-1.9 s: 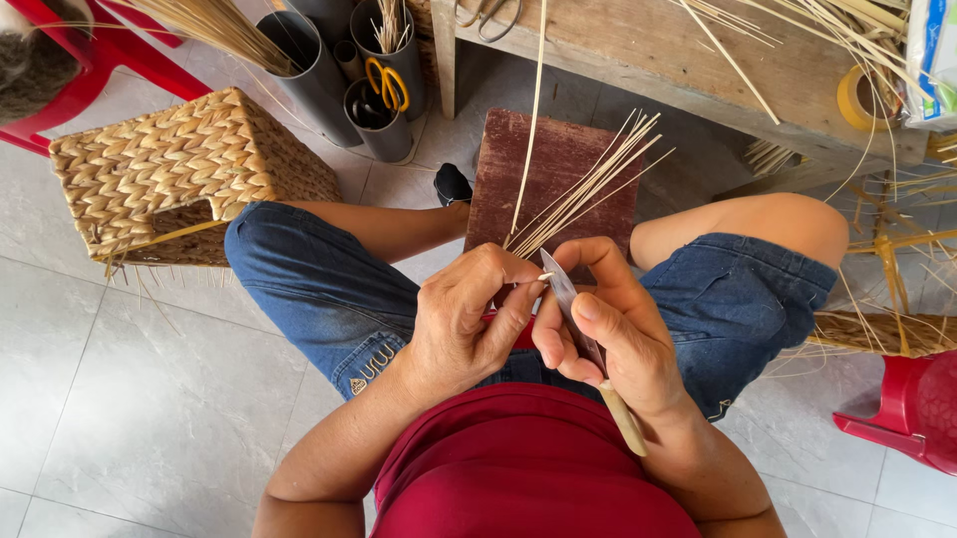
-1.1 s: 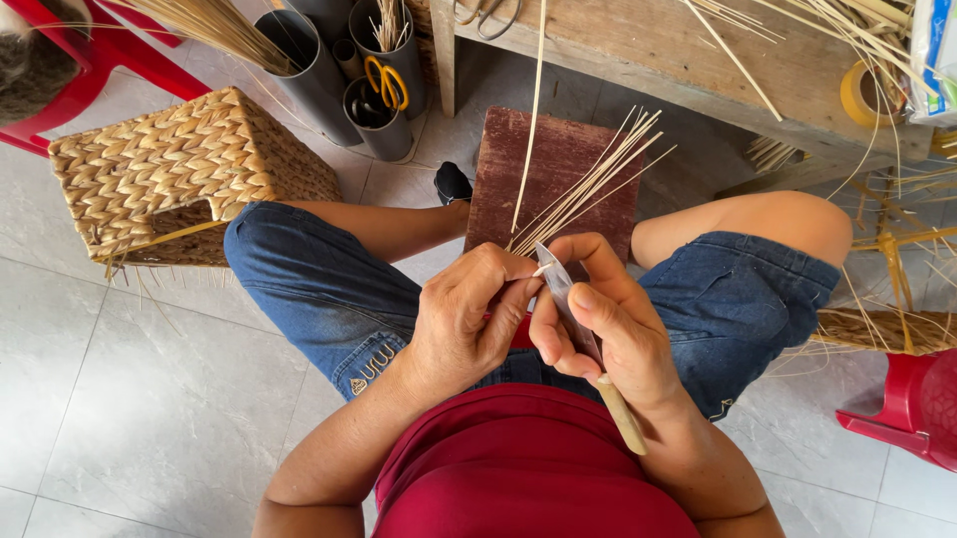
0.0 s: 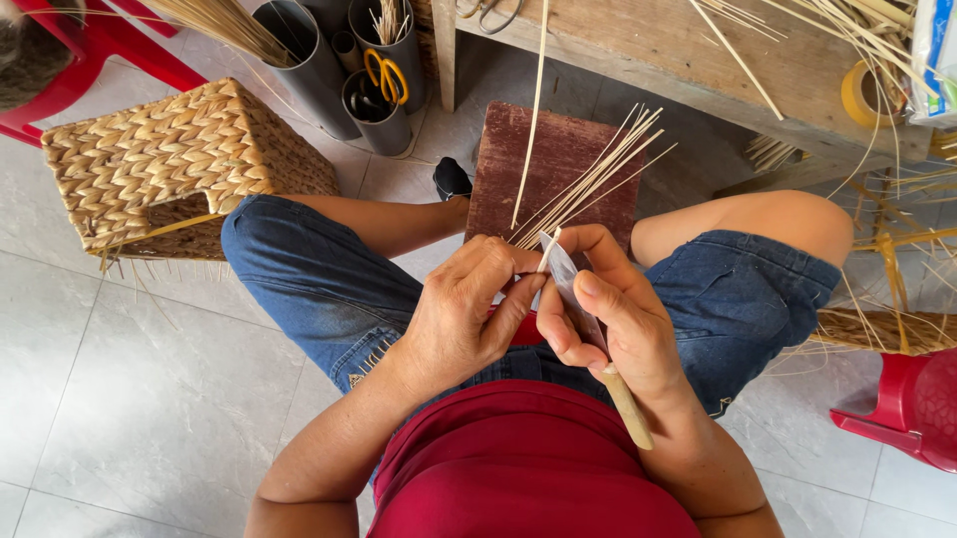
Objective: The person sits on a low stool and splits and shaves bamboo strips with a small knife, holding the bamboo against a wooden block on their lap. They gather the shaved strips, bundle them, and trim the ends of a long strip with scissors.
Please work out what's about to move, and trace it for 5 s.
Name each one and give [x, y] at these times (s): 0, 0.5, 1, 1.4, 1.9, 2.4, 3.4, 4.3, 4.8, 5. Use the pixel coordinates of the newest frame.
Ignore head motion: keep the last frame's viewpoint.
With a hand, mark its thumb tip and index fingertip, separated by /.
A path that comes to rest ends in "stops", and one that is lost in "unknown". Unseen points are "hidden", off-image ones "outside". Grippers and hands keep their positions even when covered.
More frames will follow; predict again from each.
small knife with wooden handle: [594, 341] [591, 346] [587, 335] [585, 342] [583, 341] [573, 347] [562, 308] [529, 329] [558, 281] [563, 279]
thin bamboo strip: [543, 262] [540, 261] [538, 253] [529, 249] [529, 250] [527, 248] [523, 200] [453, 168] [513, 177] [505, 175]
thin bamboo sliver: hidden hidden hidden hidden hidden hidden [610, 175] [460, 133] [520, 193] [537, 199]
left hand: [537, 283]/[534, 269] [536, 270]/[530, 264] [535, 269]/[530, 258] [526, 260]/[520, 257] [526, 265]/[518, 260] [528, 257]/[533, 236] [530, 218]/[505, 220] [449, 59]/[461, 54] [528, 151]/[530, 147] [517, 155]/[520, 137]
right hand: [592, 272]/[555, 250] [587, 280]/[549, 252] [582, 264]/[546, 247] [574, 275]/[536, 248] [569, 277]/[536, 250] [551, 274]/[519, 254] [523, 233]/[508, 229] [485, 287]/[483, 291] [524, 237]/[520, 235] [537, 227]/[537, 232]

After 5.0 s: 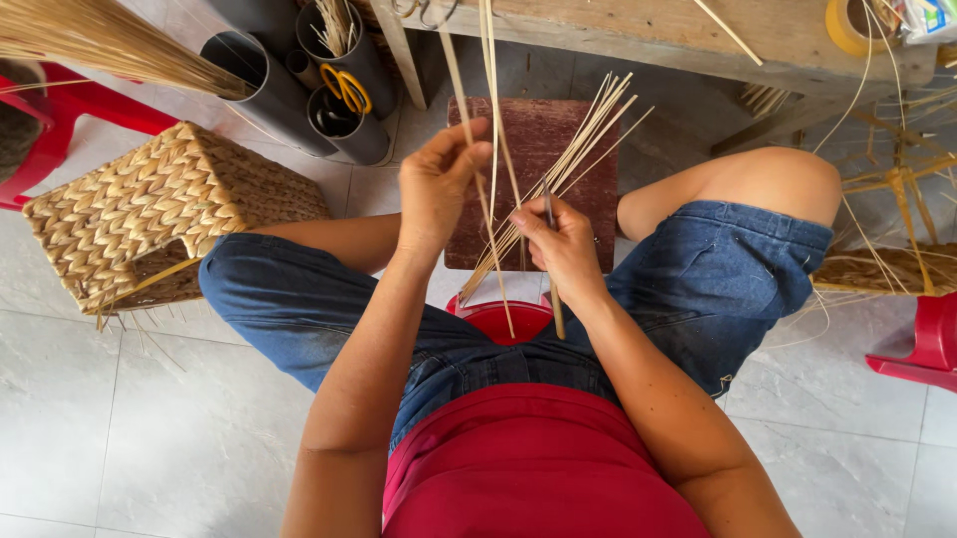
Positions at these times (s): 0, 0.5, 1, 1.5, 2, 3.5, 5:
small knife with wooden handle: [553, 265] [548, 265] [550, 251] [597, 210] [569, 246] [623, 267] [580, 307]
thin bamboo strip: [477, 169] [445, 197] [499, 205] [359, 215] [411, 195] [530, 223] [563, 250]
thin bamboo sliver: [514, 187] [541, 215] [560, 190] [583, 173] hidden hidden hidden
left hand: [485, 146]/[486, 127] [453, 185]/[462, 183] [505, 230]/[501, 221] [377, 242]/[386, 239] [426, 222]/[440, 209] [520, 246]/[525, 245] [477, 334]/[475, 336]
right hand: [519, 216]/[520, 221] [541, 201]/[542, 205] [545, 193]/[546, 199] [598, 151]/[598, 162] [544, 184]/[531, 187] [610, 212]/[597, 196] [553, 262]/[552, 251]

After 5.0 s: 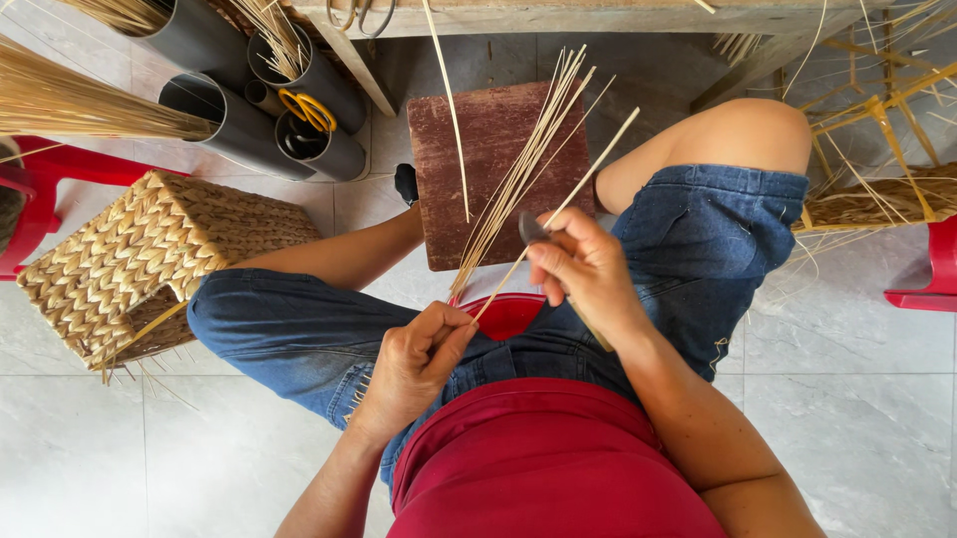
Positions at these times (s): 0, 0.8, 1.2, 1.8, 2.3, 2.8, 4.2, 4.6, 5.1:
small knife with wooden handle: [568, 287] [713, 229] [568, 304] [570, 305] [657, 258] [593, 323] [558, 295] [649, 244] [555, 298]
thin bamboo strip: [541, 233] [530, 289] [538, 248] [532, 251] [525, 284] [272, 271] [539, 242] [492, 292] [523, 246]
left hand: [469, 329]/[468, 332] [416, 364]/[414, 364] [451, 339]/[449, 339] [440, 343]/[438, 344] [418, 364]/[418, 364] [227, 257]/[221, 260] [478, 319]/[501, 332] [448, 345]/[469, 360] [471, 318]/[499, 315]
right hand: [534, 246]/[531, 235] [719, 153]/[733, 160] [548, 286]/[536, 240] [539, 275]/[525, 241] [660, 197]/[653, 181] [566, 298]/[534, 268] [525, 277]/[520, 247] [650, 190]/[650, 169] [518, 270]/[506, 242]

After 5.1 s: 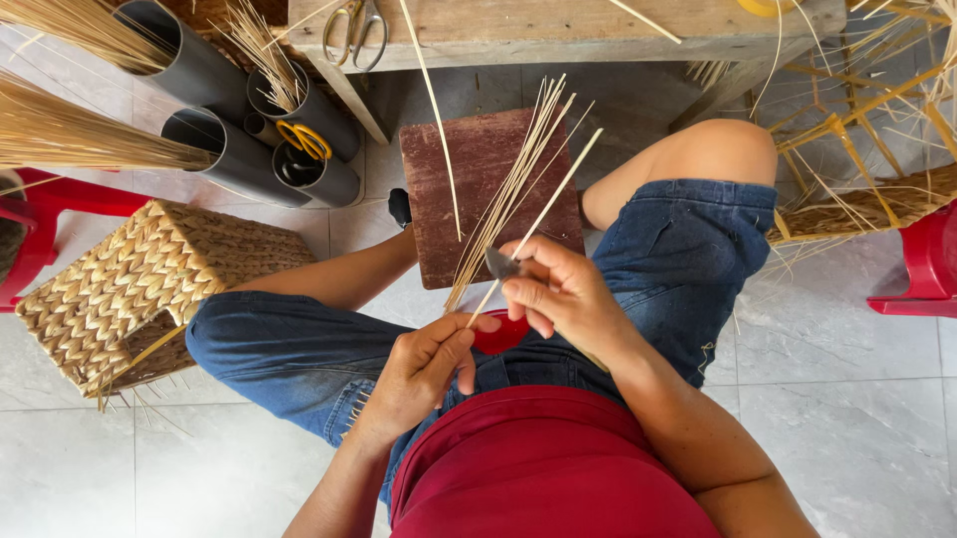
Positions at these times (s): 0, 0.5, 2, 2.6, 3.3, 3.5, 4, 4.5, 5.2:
small knife with wooden handle: [544, 309] [687, 225] [503, 291] [561, 286] [545, 331] [544, 332] [544, 333] [540, 323] [522, 241]
thin bamboo strip: [511, 260] [443, 270] [496, 227] [497, 262] stops
left hand: [463, 331]/[491, 328] [418, 332]/[442, 334] [504, 239]/[496, 226] [496, 269]/[490, 253] [500, 274]/[489, 255] [497, 274]/[488, 257] [498, 278]/[487, 260] [490, 271]/[489, 250] [452, 290]/[439, 285]
right hand: [508, 283]/[496, 257] [696, 164]/[691, 144] [476, 295]/[483, 296] [581, 257]/[514, 232] [558, 301]/[515, 250] [555, 302]/[515, 254] [555, 307]/[513, 255] [547, 294]/[510, 244] [483, 229]/[481, 245]

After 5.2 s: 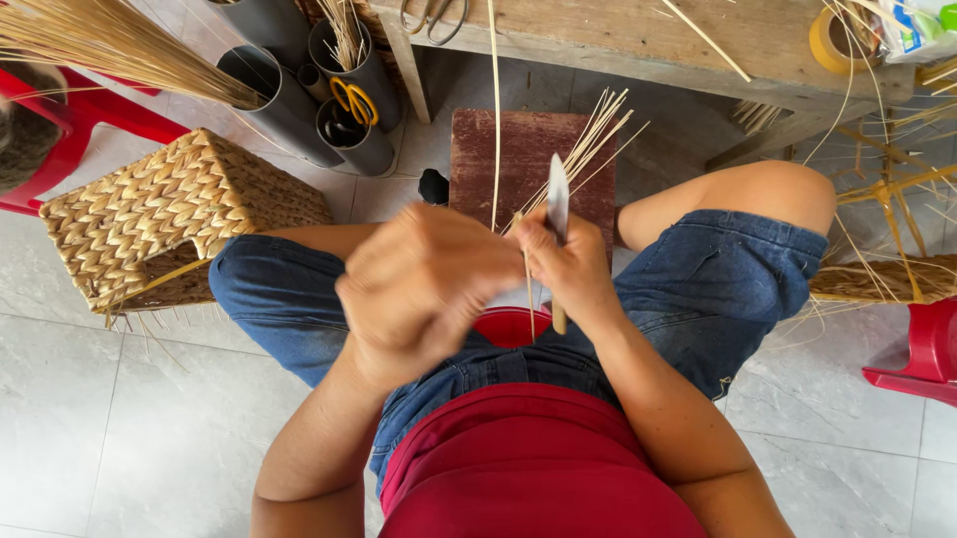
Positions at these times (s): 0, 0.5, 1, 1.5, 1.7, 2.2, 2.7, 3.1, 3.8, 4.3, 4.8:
small knife with wooden handle: [558, 247] [621, 202] [545, 230] [521, 260] [578, 287] [575, 327] [571, 333] [569, 334] [565, 335] [563, 324] [559, 322]
thin bamboo strip: [528, 269] [605, 187] [520, 199] [511, 229] [520, 243] [527, 257] [526, 263] stops
left hand: [508, 278]/[501, 270] [535, 307]/[586, 281] [551, 300]/[564, 266] [511, 253]/[514, 208] [525, 262]/[527, 216] [531, 268]/[528, 240] [531, 274]/[527, 248] [528, 272]/[527, 253] [524, 275]/[526, 261] [523, 269]/[520, 261] [518, 268]/[510, 262]
right hand: [522, 227]/[515, 243] [616, 154]/[601, 158] [513, 204]/[509, 208] [520, 236]/[494, 224] [592, 279]/[561, 205] [589, 289]/[542, 238] [584, 297]/[544, 251] [581, 299]/[542, 260] [574, 299]/[539, 265] [568, 284]/[535, 251] [555, 279]/[524, 254]

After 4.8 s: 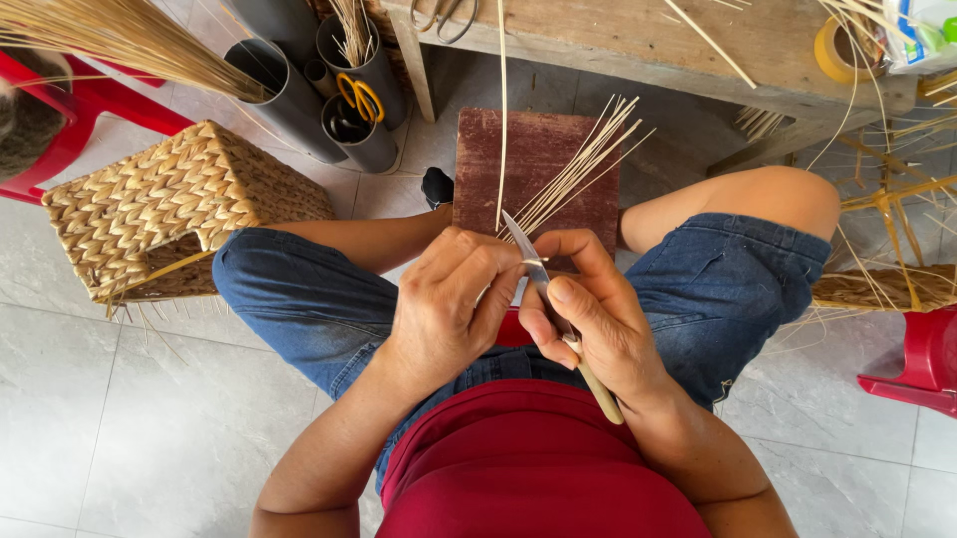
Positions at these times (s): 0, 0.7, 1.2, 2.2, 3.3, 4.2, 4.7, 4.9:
small knife with wooden handle: [564, 321] [523, 335] [534, 334] [668, 255] [677, 242] [570, 290] [554, 286] [575, 301]
thin bamboo strip: [531, 263] [501, 272] [505, 242] [536, 204] hidden hidden hidden hidden
long bamboo strip: [504, 88] [504, 88] [504, 88] [504, 88] [504, 88] [446, 117] [421, 133] [379, 132]
left hand: [525, 266]/[517, 260] [491, 242]/[473, 245] [509, 241]/[512, 215] [502, 292]/[531, 272] [488, 194]/[470, 188] [516, 226]/[525, 210] [382, 83]/[379, 36] [416, 120]/[408, 62]
right hand: [561, 279]/[530, 253] [494, 275]/[474, 272] [489, 274]/[474, 275] [672, 212]/[661, 195] [691, 198]/[662, 190] [531, 273]/[532, 275] [517, 280]/[525, 284] [540, 243]/[521, 241]

